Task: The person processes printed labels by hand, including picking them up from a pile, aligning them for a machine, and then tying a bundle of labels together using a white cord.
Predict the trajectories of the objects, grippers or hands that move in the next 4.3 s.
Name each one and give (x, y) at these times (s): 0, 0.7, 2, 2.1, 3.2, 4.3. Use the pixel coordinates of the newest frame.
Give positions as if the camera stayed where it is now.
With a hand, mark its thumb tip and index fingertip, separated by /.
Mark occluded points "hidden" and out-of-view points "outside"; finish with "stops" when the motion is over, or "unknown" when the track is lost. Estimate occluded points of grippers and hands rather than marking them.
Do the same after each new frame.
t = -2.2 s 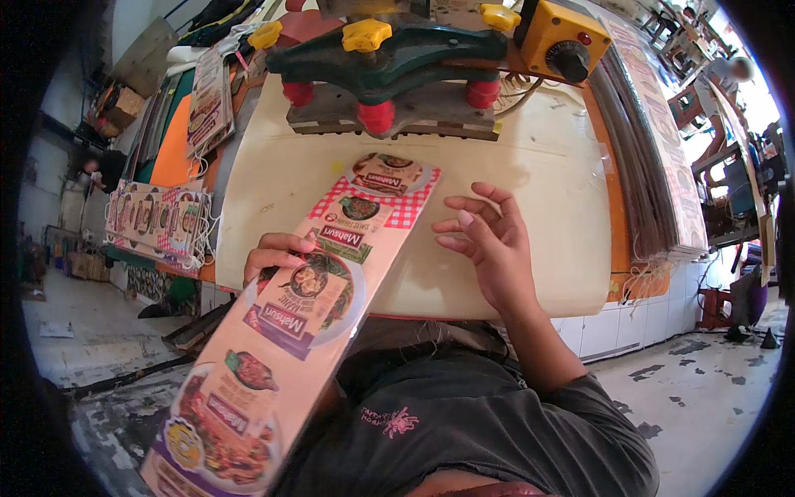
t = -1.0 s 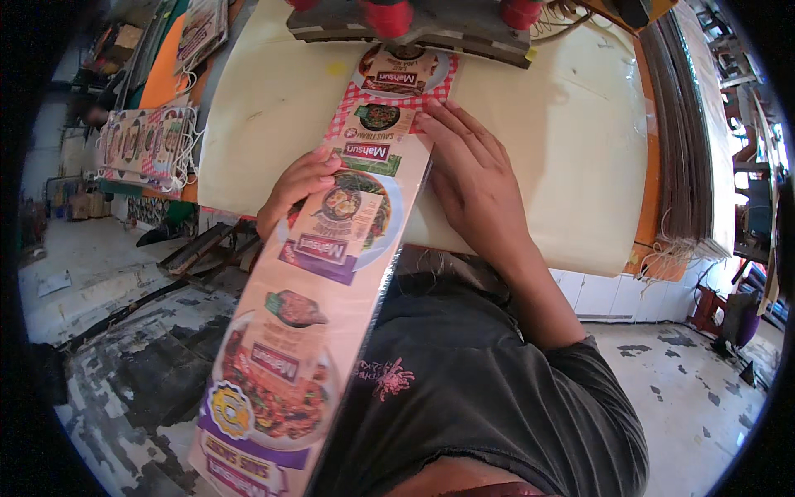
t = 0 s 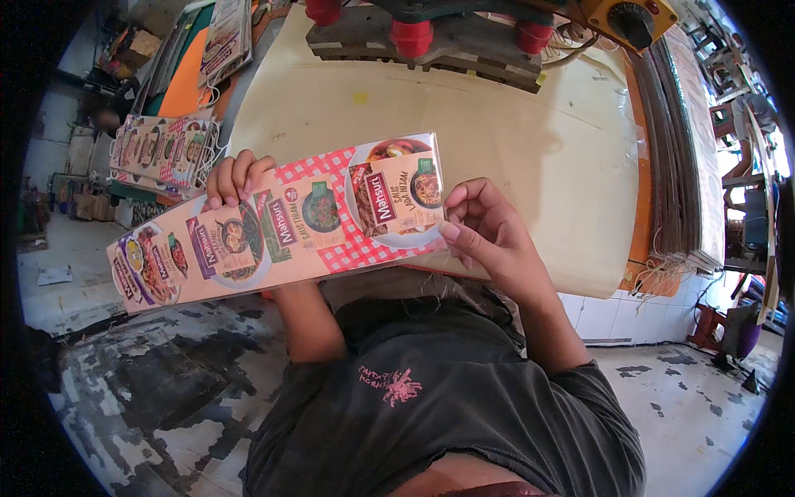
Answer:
long printed Mahsuri label: (267, 227) (272, 228) (296, 244) (302, 246) (377, 274) (374, 266)
left hand: (203, 206)/(215, 209) (212, 195)/(230, 199) (255, 214)/(277, 203) (256, 216)/(285, 197) (378, 246)/(359, 214) (368, 249)/(357, 210)
right hand: (446, 227)/(452, 202) (443, 267)/(417, 269) (435, 188)/(433, 159) (438, 182)/(435, 153) (469, 174)/(462, 142) (465, 170)/(457, 143)

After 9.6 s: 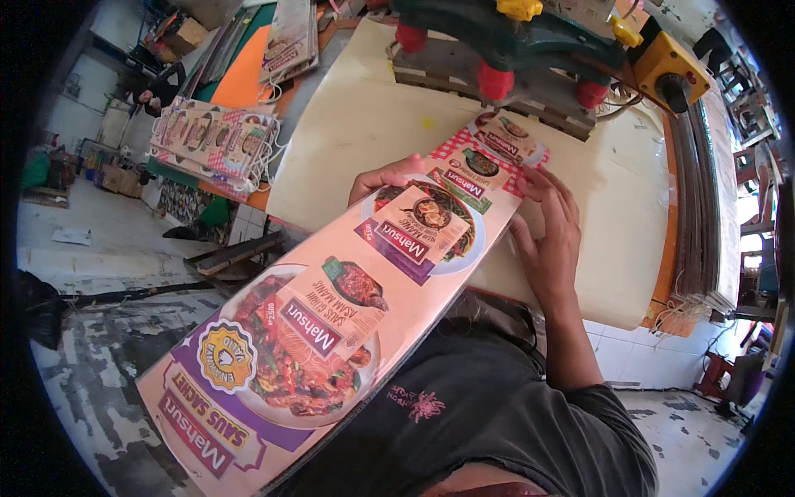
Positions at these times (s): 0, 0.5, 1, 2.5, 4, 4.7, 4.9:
long printed Mahsuri label: (400, 242) (342, 212) (365, 220) (363, 221) (374, 276) (327, 244) (309, 234)
left hand: (408, 218)/(401, 185) (302, 180)/(317, 177) (316, 181)/(326, 182) (314, 188)/(322, 197) (236, 273)/(295, 298) (246, 229)/(257, 233) (233, 216)/(244, 227)
right hand: (515, 221)/(528, 191) (520, 221)/(528, 206) (545, 200)/(523, 213) (535, 207)/(529, 218) (549, 201)/(541, 205) (636, 226)/(625, 232) (678, 235)/(670, 236)

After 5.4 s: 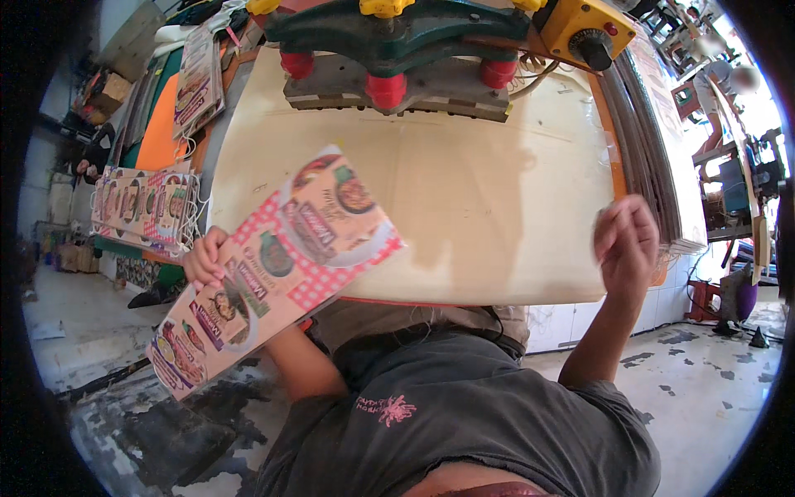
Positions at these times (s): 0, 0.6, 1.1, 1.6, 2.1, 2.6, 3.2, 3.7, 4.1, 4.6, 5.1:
long printed Mahsuri label: (252, 283) (286, 279) (306, 277) (307, 277) (300, 192) (289, 181) (205, 224) (142, 208) (138, 204) (129, 200) (129, 200)
left hand: (185, 274)/(196, 286) (207, 261)/(219, 274) (241, 245)/(251, 264) (267, 203)/(283, 223) (267, 214)/(289, 173) (263, 225)/(284, 178) (187, 248)/(169, 223) (117, 218)/(102, 224) (162, 212)/(153, 193) (164, 156)/(161, 152) (194, 129)/(191, 113)
right hand: (622, 220)/(613, 218) (509, 229)/(512, 182) (487, 230)/(482, 191) (489, 237)/(465, 219) (515, 217)/(492, 190) (506, 226)/(491, 192) (478, 242)/(462, 238) (467, 251)/(453, 245) stops

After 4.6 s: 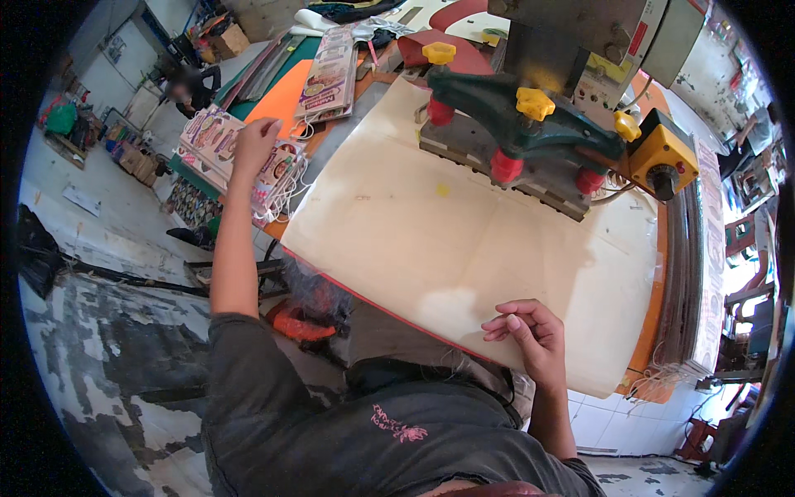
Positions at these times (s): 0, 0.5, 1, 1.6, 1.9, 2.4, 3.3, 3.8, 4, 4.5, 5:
bundle of printed labels with white cord: (329, 75) (329, 75) (329, 75) (335, 66) (336, 65) (335, 67) (335, 64) (330, 63) (329, 62) (323, 59) (289, 50)
left hand: (280, 126)/(278, 121) (314, 117)/(317, 101) (318, 115)/(328, 88) (315, 103)/(321, 82) (317, 104)/(323, 83) (323, 113)/(335, 90) (315, 101)/(318, 79) (308, 98)/(312, 80) (308, 94)/(312, 78) (287, 90)/(294, 75) (256, 83)/(254, 70)

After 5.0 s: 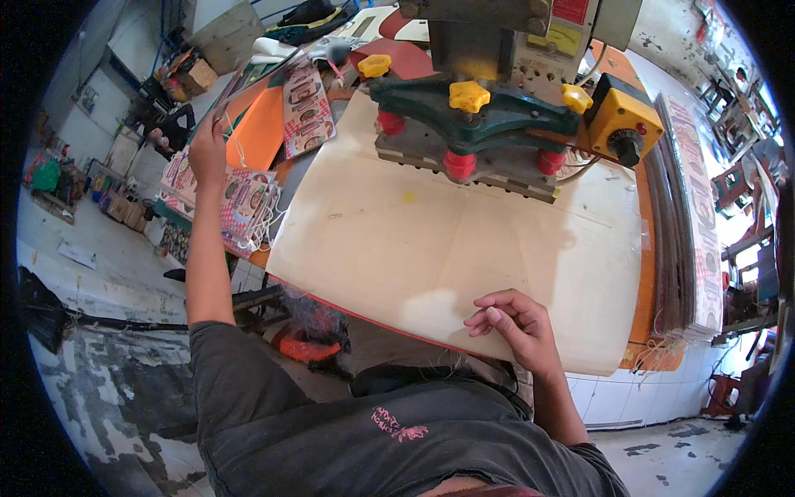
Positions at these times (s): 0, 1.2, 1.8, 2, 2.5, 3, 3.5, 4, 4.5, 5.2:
bundle of printed labels with white cord: (246, 84) (283, 101) (279, 129) (241, 98) (229, 86) (288, 125) (273, 88) (260, 69) (277, 98) (270, 111)
left hand: (220, 121)/(216, 110) (220, 162)/(213, 142) (266, 188)/(275, 165) (205, 135)/(204, 118) (168, 107)/(167, 91) (303, 193)/(311, 165) (266, 136)/(277, 104) (259, 111)/(275, 85) (279, 149)/(288, 124) (302, 140)/(312, 118)

